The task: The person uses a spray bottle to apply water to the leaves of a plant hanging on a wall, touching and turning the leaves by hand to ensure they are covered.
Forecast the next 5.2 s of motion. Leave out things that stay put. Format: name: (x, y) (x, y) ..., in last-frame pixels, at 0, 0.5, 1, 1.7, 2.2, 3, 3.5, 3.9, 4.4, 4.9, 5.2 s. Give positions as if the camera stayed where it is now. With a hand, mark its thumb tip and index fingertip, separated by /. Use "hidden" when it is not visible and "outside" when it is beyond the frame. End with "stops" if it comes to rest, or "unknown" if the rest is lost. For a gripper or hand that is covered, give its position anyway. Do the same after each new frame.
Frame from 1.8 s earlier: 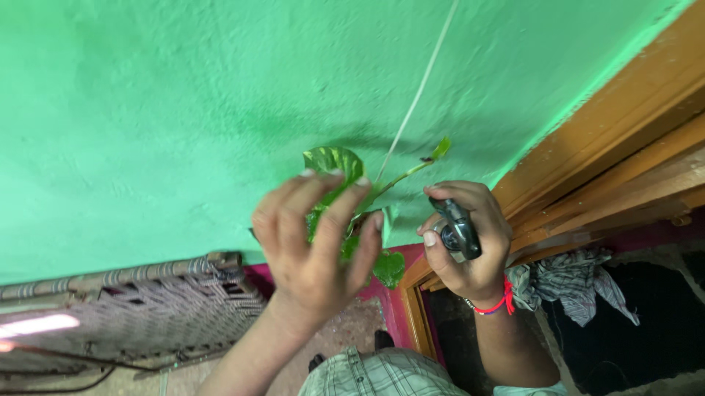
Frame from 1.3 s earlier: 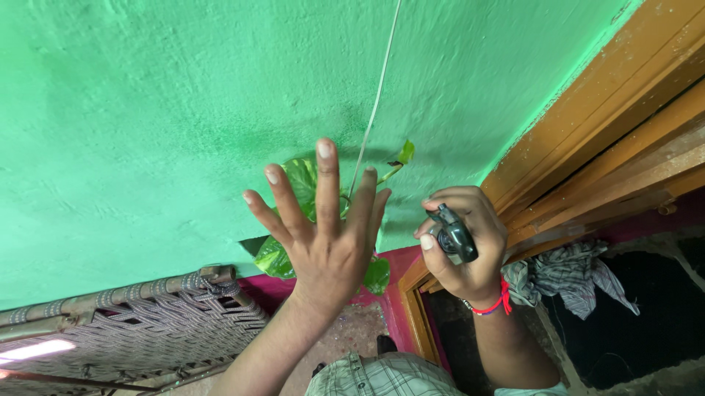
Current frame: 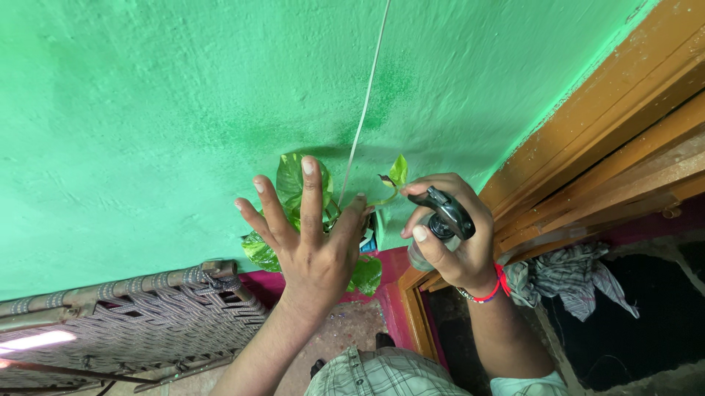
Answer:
clear spray bottle with black trigger head: (441, 223) (444, 232) (442, 236) (440, 243) (438, 240) (434, 304) (372, 346) (353, 343) (358, 364) (348, 352) (337, 349)
variegated pothos plant: (324, 212) (324, 215) (323, 215) (323, 214) (329, 211) (354, 239) (364, 241) (372, 241) (334, 250) (359, 249) (358, 255)
left hand: (362, 205)/(355, 202) (369, 212)/(356, 210) (363, 212)/(353, 213) (367, 213)/(355, 212) (375, 223)/(362, 202) (302, 298)/(301, 292) (317, 284)/(323, 278) (289, 273)/(294, 262) (277, 289)/(265, 278) (315, 282)/(315, 272) (312, 290)/(314, 280)
right hand: (418, 226)/(417, 191) (418, 230)/(416, 205) (417, 236)/(416, 209) (412, 243)/(412, 214) (413, 242)/(415, 208) (421, 308)/(415, 281) (358, 354)/(355, 323) (337, 346)/(342, 317) (342, 365)/(342, 330) (333, 353)/(341, 317) (320, 347)/(332, 317)

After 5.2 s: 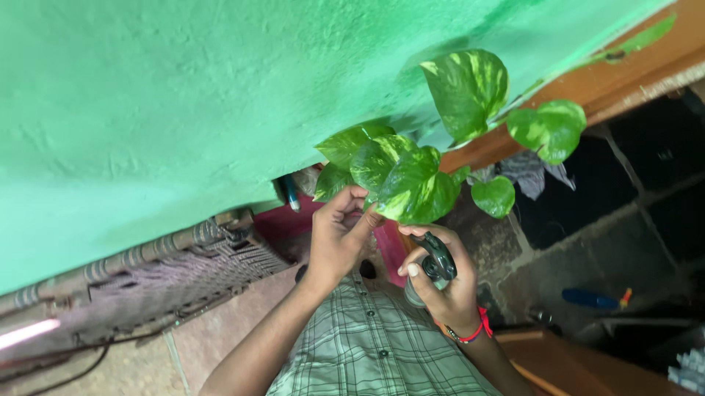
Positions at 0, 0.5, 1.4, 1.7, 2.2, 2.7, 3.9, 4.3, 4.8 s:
clear spray bottle with black trigger head: (433, 263) (403, 285) (407, 294) (414, 287) (432, 270) (452, 255) (456, 262) (454, 258) (461, 242)
variegated pothos plant: (432, 161) (403, 177) (408, 174) (414, 168) (413, 160) (415, 156) stops
left hand: (378, 209)/(377, 197) (361, 235)/(367, 220) (364, 236)/(373, 223) (366, 231)/(375, 216) (374, 229)/(373, 210) (374, 230)/(366, 209) (382, 235)/(369, 205) (385, 236)/(369, 207) (390, 240)/(364, 208)
right hand: (410, 265)/(417, 233) (384, 280)/(392, 259) (388, 291)/(399, 265) (395, 286)/(402, 257) (410, 270)/(410, 248) (433, 261)/(428, 233) (440, 270)/(431, 236) (434, 264)/(427, 241) (444, 248)/(438, 222)

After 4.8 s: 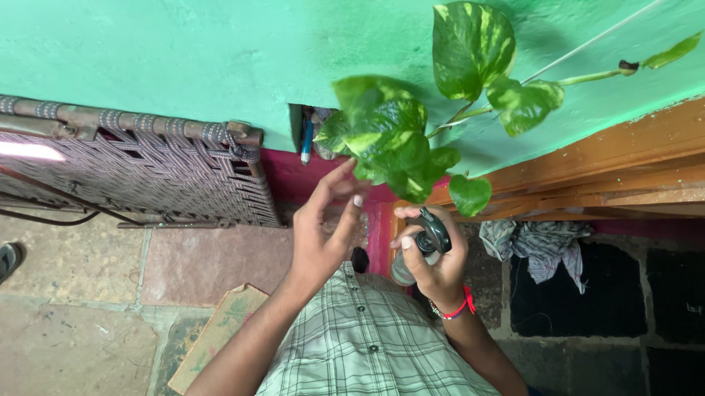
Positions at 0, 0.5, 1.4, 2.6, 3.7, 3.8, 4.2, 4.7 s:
clear spray bottle with black trigger head: (425, 240) (431, 249) (406, 229) (399, 242) (420, 246) (422, 247) (446, 250) (443, 250)
left hand: (359, 200)/(350, 160) (378, 175)/(373, 161) (356, 168)/(373, 168) (362, 186)/(370, 167) (358, 187)/(367, 171) (356, 187)/(364, 171) (396, 214)/(405, 209) (399, 200)/(406, 190)
right hand: (406, 238)/(414, 213) (409, 247)/(418, 219) (385, 231)/(389, 207) (378, 245)/(382, 226) (400, 244)/(402, 224) (402, 247)/(406, 225) (428, 249)/(436, 220) (426, 245)/(433, 226)

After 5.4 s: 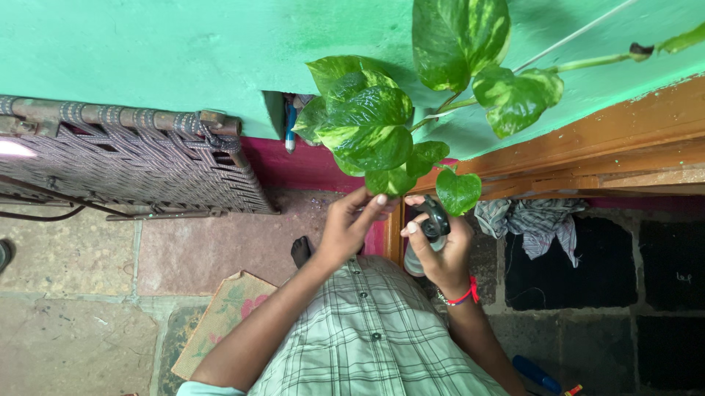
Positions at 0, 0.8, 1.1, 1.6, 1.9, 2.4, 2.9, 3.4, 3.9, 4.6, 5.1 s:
clear spray bottle with black trigger head: (427, 224) (406, 237) (381, 222) (363, 221) (354, 230) (339, 233) (343, 217) (365, 220) (368, 225) (350, 227) (344, 220)
variegated pothos plant: (411, 121) (396, 123) (403, 118) (418, 133) (423, 136) (419, 138) (419, 132) (425, 137) (417, 134) stops
left hand: (382, 200)/(391, 196) (335, 173)/(341, 166) (338, 177)/(335, 177) (328, 184)/(338, 186) stops
right hand: (411, 223)/(411, 216) (390, 241)/(390, 219) (366, 226)/(369, 203) (347, 217)/(356, 201) (337, 223)/(350, 211) (325, 230)/(332, 217) (328, 217)/(337, 204) (354, 211)/(365, 199) (359, 214)/(369, 205) (336, 219)/(347, 209) (332, 216)/(345, 199)

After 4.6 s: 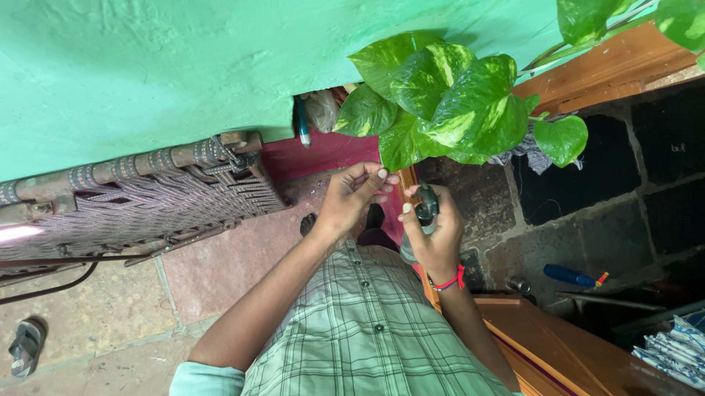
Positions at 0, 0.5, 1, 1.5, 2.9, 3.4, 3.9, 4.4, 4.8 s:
clear spray bottle with black trigger head: (424, 210) (419, 205) (441, 203) (432, 208) (420, 196) (409, 205) (417, 209) (419, 207) (408, 204)
left hand: (380, 174)/(389, 174) (381, 174)/(389, 174) (380, 175)/(388, 174) (367, 162)/(366, 152) (362, 163)/(367, 160) (364, 169)/(373, 173) stops
right hand: (407, 206)/(415, 192) (405, 204)/(414, 184) (427, 196)/(435, 182) (416, 206)/(426, 185) (404, 193)/(413, 163) (394, 203)/(398, 179) (401, 202)/(408, 190) (403, 206)/(411, 185) (392, 201)/(396, 186)

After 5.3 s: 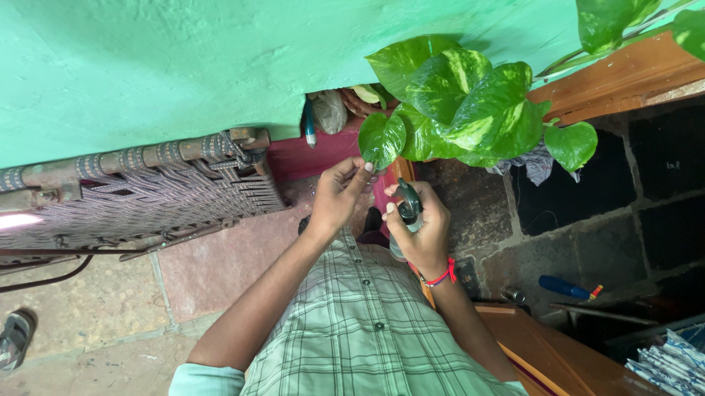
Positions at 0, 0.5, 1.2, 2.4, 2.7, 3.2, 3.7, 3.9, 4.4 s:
clear spray bottle with black trigger head: (408, 208) (404, 210) (412, 207) (426, 208) (421, 208) (427, 196) (421, 188) (420, 189) (414, 190)
left hand: (369, 166)/(378, 170) (364, 163)/(378, 164) (361, 160)/(373, 161) (358, 137)/(357, 116) (352, 137)/(357, 125) (354, 137)/(360, 125) (357, 139)/(363, 128) stops
right hand: (389, 203)/(395, 190) (387, 209)/(390, 197) (396, 210)/(402, 186) (408, 205)/(417, 178) (404, 202)/(408, 185) (409, 190)/(412, 176) (407, 188)/(409, 161) (401, 185)/(404, 166) (397, 192)/(400, 166)

